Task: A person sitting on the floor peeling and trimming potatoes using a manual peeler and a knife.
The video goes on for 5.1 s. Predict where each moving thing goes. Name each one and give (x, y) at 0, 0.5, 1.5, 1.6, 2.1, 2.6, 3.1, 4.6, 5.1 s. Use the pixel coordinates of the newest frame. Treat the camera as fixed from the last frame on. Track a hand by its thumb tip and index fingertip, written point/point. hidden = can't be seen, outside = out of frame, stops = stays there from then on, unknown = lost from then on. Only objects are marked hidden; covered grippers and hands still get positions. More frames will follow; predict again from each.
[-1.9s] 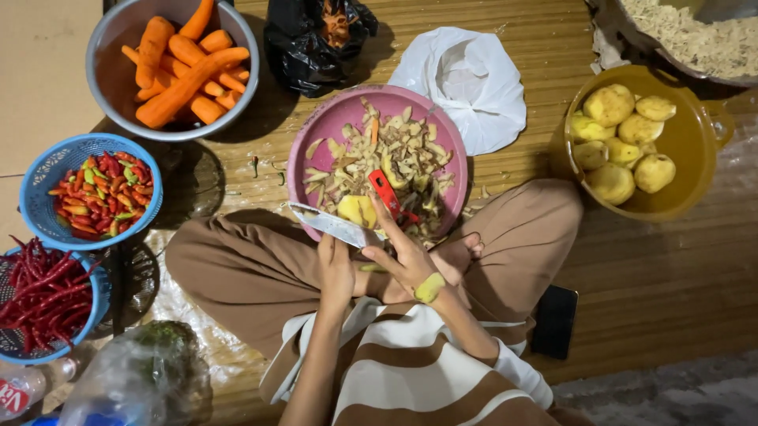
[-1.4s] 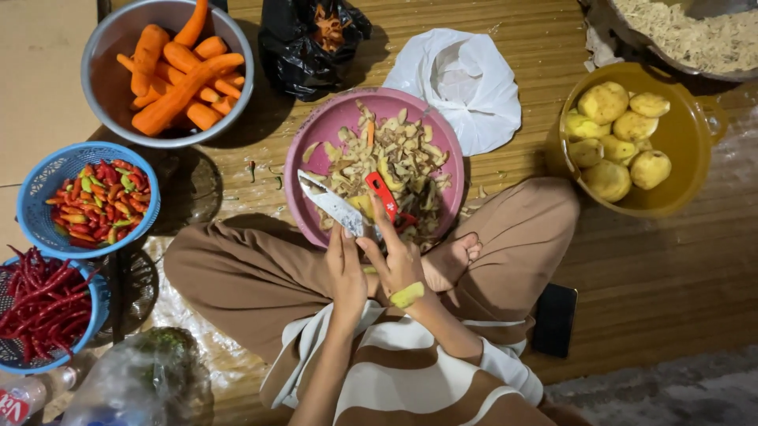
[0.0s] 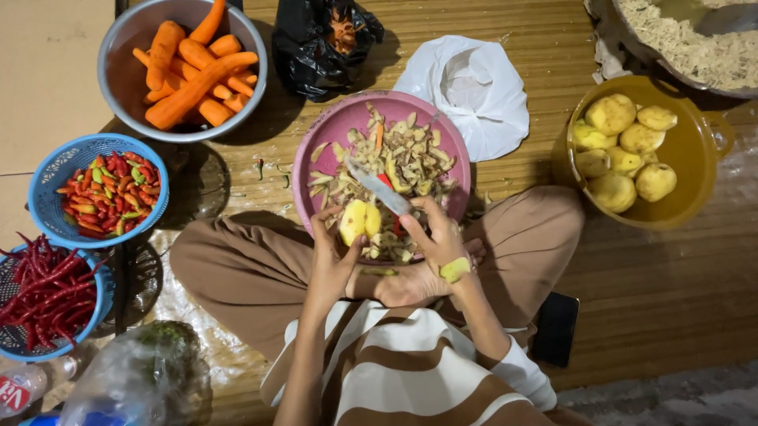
kitchen knife: (381, 192) (347, 245) (331, 249) (330, 249) (327, 238) (327, 228) (371, 213) (329, 224) (341, 209)
peeled yellow potato: (359, 222) (354, 221) (346, 227) (346, 227) (346, 224) (345, 217) (349, 221) (336, 208) (339, 219)
left hand: (365, 237)/(344, 205) (329, 215)/(350, 197) (314, 224)/(326, 214) (311, 225)/(323, 216) (313, 205)/(331, 193) (314, 211)/(332, 200) (285, 205)/(345, 194) (295, 210)/(319, 191) (295, 205)/(317, 194)
right hand: (402, 222)/(408, 204) (374, 264)/(377, 229) (359, 273)/(360, 227) (358, 275)/(360, 227) (354, 262)/(360, 219) (352, 255)/(355, 218) (393, 238)/(389, 200) (358, 254)/(352, 229) (360, 248)/(359, 237)

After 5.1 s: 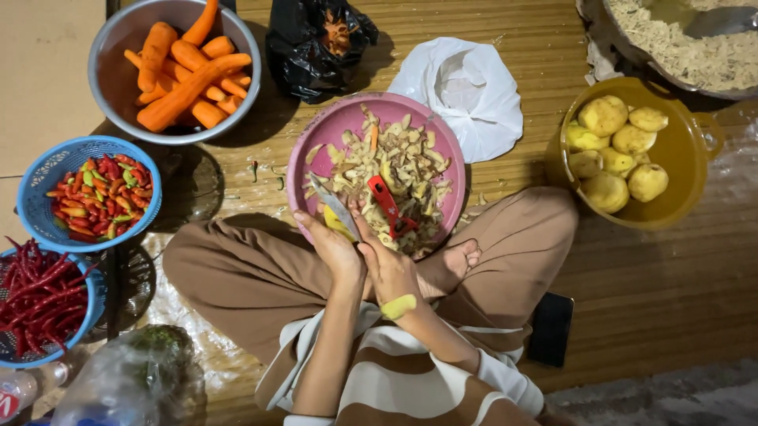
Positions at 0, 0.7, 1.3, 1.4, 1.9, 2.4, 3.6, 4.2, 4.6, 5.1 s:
kitchen knife: (339, 211) (344, 245) (336, 250) (336, 250) (333, 247) (404, 196) (428, 176) (424, 187) stops
peeled yellow potato: (336, 221) (355, 220) (357, 225) (356, 225) (357, 226) (361, 237) (359, 244) (389, 232) (421, 240) hidden
left hand: (292, 207)/(314, 196) (319, 192)/(348, 197) (339, 203)/(350, 201) (339, 205)/(349, 203) (341, 222)/(354, 222) (332, 225)/(353, 223) (342, 235)/(346, 229) (382, 229)/(386, 217) (390, 241)/(404, 221) (357, 205)/(357, 169)
right hand: (357, 250)/(356, 239) (369, 266)/(375, 209) (352, 270)/(364, 209) (351, 269)/(364, 207) (360, 261)/(370, 222) (399, 202)/(403, 194) (413, 209)/(442, 183) (384, 239)/(384, 227) (422, 235)/(422, 227) (618, 125)/(622, 125)

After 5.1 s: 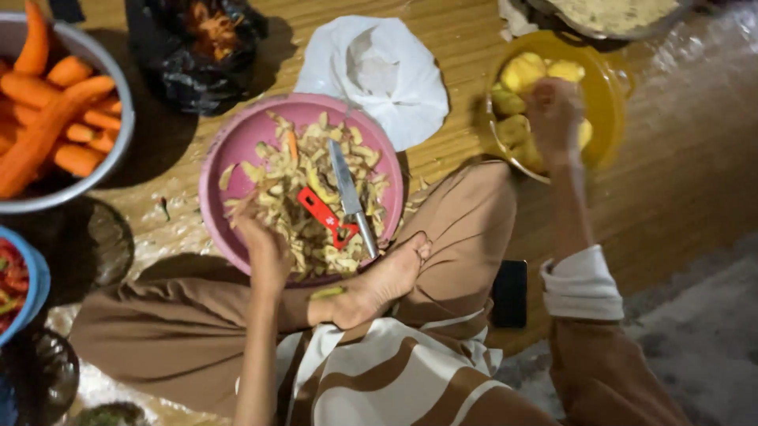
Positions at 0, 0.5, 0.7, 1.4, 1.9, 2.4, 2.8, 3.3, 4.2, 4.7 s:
white plastic bag: (375, 78) (368, 68) (365, 69) (413, 79) (412, 75) (416, 89) (443, 95) (434, 104) (416, 133) (410, 124)
large brown-skinned potato: hidden hidden hidden hidden hidden hidden hidden hidden (432, 103) (456, 112)
left hand: (271, 241)/(258, 203) (243, 245)/(233, 231) (242, 236)/(236, 220) (268, 226)/(267, 215) (300, 229)/(301, 215) (304, 233)/(304, 219) (307, 235)/(307, 224) (450, 158)/(453, 142) (409, 135)/(404, 108) (402, 116)/(398, 104)
right hand: (529, 96)/(532, 96) (370, 99)/(375, 82) (371, 102)/(361, 89) (438, 87)/(438, 89) (392, 99)/(352, 71) (387, 102)/(368, 72) (461, 35)/(458, 20) (442, 123)/(432, 123) (418, 123)/(431, 92) (449, 113)/(471, 99)

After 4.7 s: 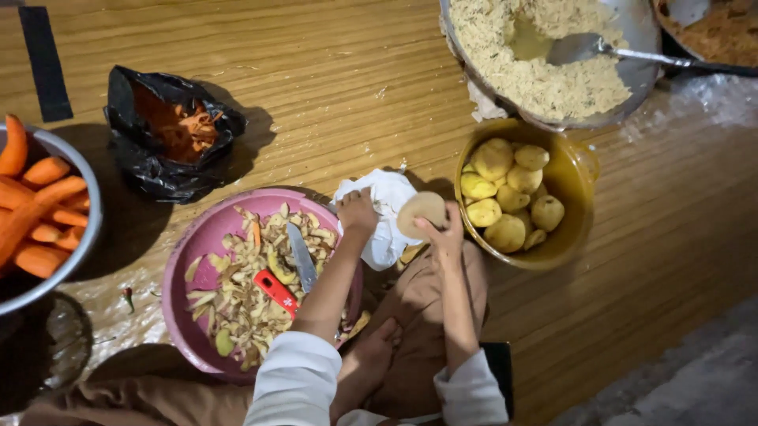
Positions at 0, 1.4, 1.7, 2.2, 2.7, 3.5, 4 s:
red vegetable peeler: (276, 291) (269, 304) (247, 330) (203, 390) (231, 372) (225, 345) (221, 352)
white plastic bag: (379, 217) (356, 260) stops
large brown-skinned potato: (422, 215) (208, 387) (228, 377) (228, 381) (223, 371) (235, 375) (235, 371)
left hand: (372, 207)/(369, 194) (173, 386)/(185, 372) (191, 373)/(203, 358) (198, 374)/(206, 369) (189, 374)/(194, 365) (194, 372)/(211, 358) (195, 354)/(229, 344)
right hand: (415, 218)/(436, 202) (252, 305)/(261, 294) (232, 321)/(236, 300) (180, 425)/(192, 361) (203, 400)/(224, 353) (192, 377)/(220, 341) (190, 385)/(221, 350)

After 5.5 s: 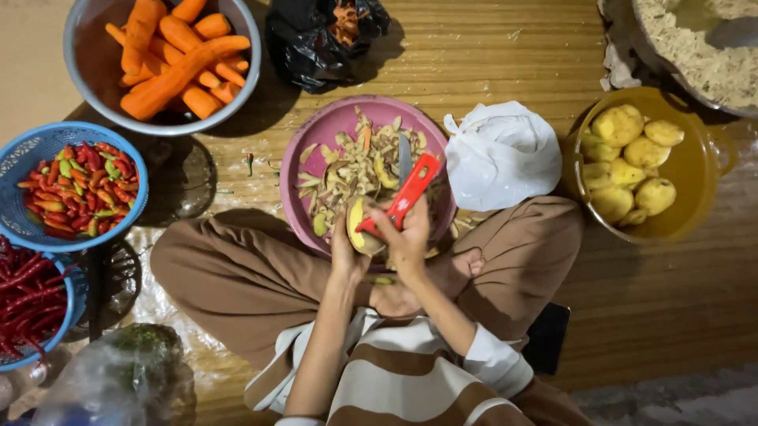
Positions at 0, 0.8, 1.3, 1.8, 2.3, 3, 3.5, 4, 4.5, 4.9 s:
red vegetable peeler: (404, 196) (426, 161) (407, 159) (389, 183) (399, 180) (406, 172) (427, 146) (392, 185) (405, 197) (407, 201)
large brown-skinned potato: (365, 225) (364, 227) (369, 231) (362, 227) (361, 227) (360, 231) (383, 248) (364, 237) (363, 229) (371, 226)
left hand: (340, 204)/(363, 207) (341, 202)/(365, 207) (348, 204)/(365, 204) (339, 200)/(362, 205) (340, 200)/(366, 206) (339, 208)/(362, 213) (361, 215)/(380, 223) (344, 205)/(366, 210) (336, 208)/(364, 211) (349, 201)/(377, 205)
right hand: (373, 211)/(397, 195) (391, 174)/(420, 162) (376, 170)/(400, 167) (353, 200)/(379, 188) (365, 190)/(395, 177) (370, 184)/(402, 167) (392, 158)/(418, 151) (368, 191)/(392, 182) (377, 207)/(400, 193) (372, 213)/(398, 199)

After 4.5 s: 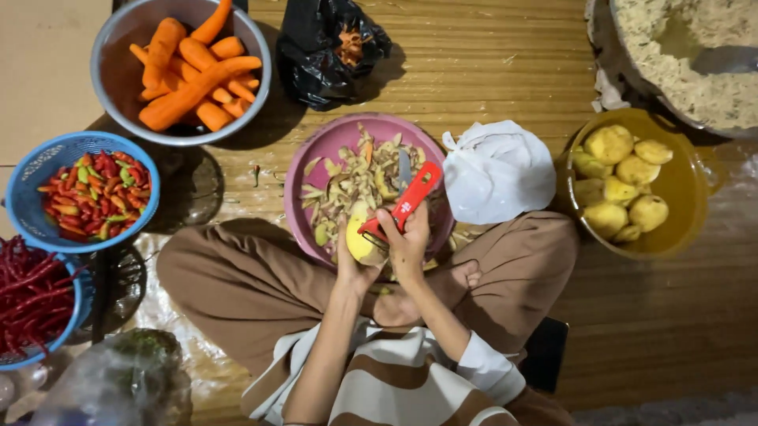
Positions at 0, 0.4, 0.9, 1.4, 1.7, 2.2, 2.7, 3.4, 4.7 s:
red vegetable peeler: (405, 204) (406, 206) (428, 167) (414, 169) (415, 191) (428, 161) (398, 199) (403, 201) (423, 170)
large brown-skinned potato: (365, 235) (373, 233) (372, 242) (383, 251) (370, 239) (397, 261) (371, 237) (365, 219) (360, 225)
left hand: (340, 215)/(367, 218) (352, 209)/(379, 214) (342, 215)/(373, 222) (360, 222)/(383, 233) (346, 213)/(375, 222) (367, 229)/(397, 239) (344, 207)/(375, 210) (340, 207)/(363, 207) (328, 207)/(358, 207)
right hand: (378, 212)/(400, 200) (373, 216)/(397, 205) (394, 180)/(422, 168) (387, 182)/(410, 175) (380, 203)/(415, 181) (406, 169)/(427, 162) (365, 217)/(389, 205) (367, 213)/(396, 198) (398, 174)/(425, 164)

